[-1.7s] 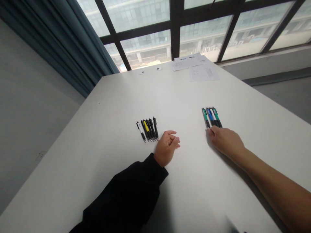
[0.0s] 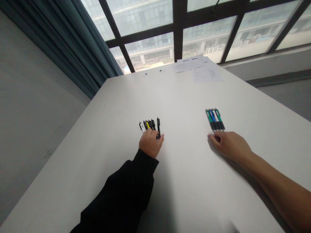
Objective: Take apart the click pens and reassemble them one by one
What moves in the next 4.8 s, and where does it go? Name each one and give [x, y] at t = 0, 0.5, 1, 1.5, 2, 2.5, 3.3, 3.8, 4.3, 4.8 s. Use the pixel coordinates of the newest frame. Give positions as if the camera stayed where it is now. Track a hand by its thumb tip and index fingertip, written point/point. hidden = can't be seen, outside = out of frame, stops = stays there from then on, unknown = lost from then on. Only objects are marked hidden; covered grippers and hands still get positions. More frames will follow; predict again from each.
black click pen: [158, 127] [183, 140] [189, 137] [189, 136] [189, 137] [190, 139] [191, 139] [191, 137] [189, 136] [188, 137]
left hand: [162, 134]/[159, 135] [175, 142]/[175, 143] [176, 141]/[171, 137] [173, 136]/[172, 136] [171, 135]/[171, 142] [172, 135]/[171, 147] [174, 135]/[173, 148] [175, 137]/[176, 142] [174, 138]/[173, 137] [173, 139]/[173, 138]
right hand: [210, 136]/[215, 143] [202, 141]/[200, 134] [208, 137]/[206, 134] [209, 136]/[208, 137] [209, 136]/[209, 143] [209, 135]/[216, 147] [210, 135]/[214, 146] [209, 135]/[211, 143] [207, 136]/[207, 139] [206, 137]/[206, 138]

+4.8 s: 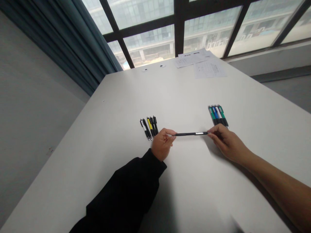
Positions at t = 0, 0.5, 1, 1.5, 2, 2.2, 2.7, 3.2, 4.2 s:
black click pen: [190, 134] [191, 133] [193, 136] [195, 150] [179, 153] [178, 157] [177, 157] [177, 151] [178, 149]
left hand: [175, 137]/[175, 135] [177, 135]/[174, 134] [176, 133]/[177, 144] [206, 169]/[200, 160] [198, 154]/[190, 153] [195, 153]/[190, 158] [195, 152]/[182, 161] [194, 144]/[185, 160] [190, 141]/[190, 163]
right hand: [209, 134]/[209, 135] [210, 134]/[211, 137] [211, 131]/[218, 144] [213, 136]/[204, 136] [197, 148]/[198, 154] [196, 149]/[195, 152] [198, 146]/[207, 165] [195, 150]/[201, 165] [200, 152]/[195, 149]

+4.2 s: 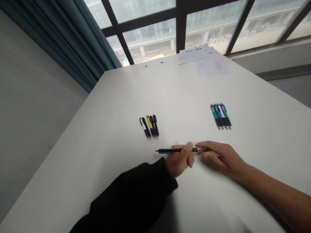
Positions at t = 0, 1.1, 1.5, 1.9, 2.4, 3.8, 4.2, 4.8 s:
black click pen: [179, 150] [180, 151] [180, 151] [180, 149] [179, 147] [178, 145] [175, 145] [167, 144]
thin ink refill: hidden hidden hidden hidden hidden hidden [197, 147] [190, 143]
silver pen tip cone: [200, 150] [201, 150] [201, 150] [202, 151] [201, 149] [200, 140] stops
left hand: [191, 142]/[191, 165] [194, 143]/[197, 163] [194, 143]/[196, 159] [195, 144]/[196, 151] [194, 144]/[196, 148] [193, 144]/[192, 146] [196, 148]/[188, 145] [188, 143]/[180, 143]
right hand: [201, 153]/[196, 150] [202, 153]/[197, 151] [203, 152]/[197, 150] [204, 154]/[200, 153] [204, 150]/[198, 150] [203, 152]/[197, 148] [208, 150]/[210, 152] [212, 147]/[214, 148]

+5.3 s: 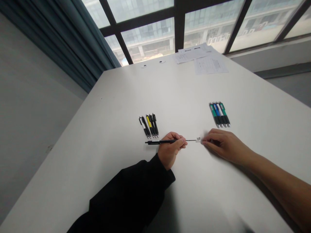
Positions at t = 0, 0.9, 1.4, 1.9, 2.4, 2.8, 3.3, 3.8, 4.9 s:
black click pen: [166, 142] [174, 147] [168, 140] [177, 145] [184, 143] [187, 143] [193, 146] [193, 146] [194, 144]
thin ink refill: [189, 140] [197, 149] [203, 144] [200, 142] stops
left hand: [187, 139]/[178, 140] [197, 150]/[189, 147] [183, 137]/[178, 138] [199, 153]/[192, 148] [173, 134]/[185, 142] [180, 133]/[182, 140] [187, 149]/[188, 147] [187, 149]/[185, 145] [186, 148]/[185, 142]
right hand: [203, 143]/[203, 144] [203, 151]/[198, 152] [208, 145]/[206, 146] [202, 156]/[199, 150] [205, 148]/[203, 148] [206, 147]/[205, 146] [211, 147]/[213, 150] [212, 148]/[212, 150] [217, 143]/[214, 144]

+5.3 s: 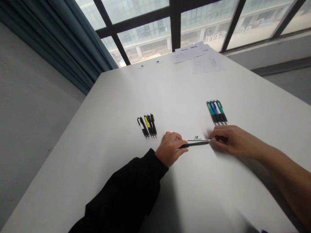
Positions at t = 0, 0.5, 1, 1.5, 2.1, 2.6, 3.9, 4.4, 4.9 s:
black click pen: [192, 144] [180, 130] [177, 133] [187, 155] [189, 161] [188, 159] [191, 155] [191, 155] [191, 153]
thin ink refill: [199, 140] [199, 145] [202, 135] [223, 141] [215, 138] [212, 140] [206, 143] hidden hidden
left hand: [188, 150]/[188, 144] [178, 136]/[181, 137] [177, 138]/[179, 127] [192, 158]/[190, 158] [192, 164]/[194, 164] [193, 162]/[194, 161] [197, 163]/[193, 158] [196, 161]/[193, 157] [195, 160]/[193, 154]
right hand: [212, 143]/[210, 143] [209, 146]/[210, 149] [212, 140]/[213, 140] [232, 129]/[228, 130] [222, 126]/[225, 131] [216, 132]/[220, 135] [205, 142]/[208, 145] [205, 142]/[208, 145] [207, 146]/[206, 143]

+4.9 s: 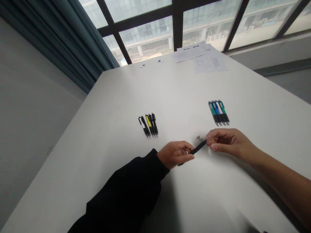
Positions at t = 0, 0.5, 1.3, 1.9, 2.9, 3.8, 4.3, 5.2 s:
silver pen tip cone: [198, 137] [198, 137] [198, 137] [198, 137] [210, 138] [209, 144] [209, 145] [206, 144]
left hand: [197, 160]/[194, 154] [191, 153]/[196, 150] [195, 161]/[199, 160] [196, 161]/[198, 160] [195, 159]/[198, 159] [196, 158]/[196, 159] [194, 154]/[197, 158] [194, 151]/[198, 153]
right hand: [208, 146]/[207, 143] [203, 141]/[204, 143] [215, 142]/[215, 142] [208, 151]/[203, 145] [210, 140]/[207, 132] [207, 147]/[205, 145] [208, 148]/[206, 144] [206, 145]/[206, 147]

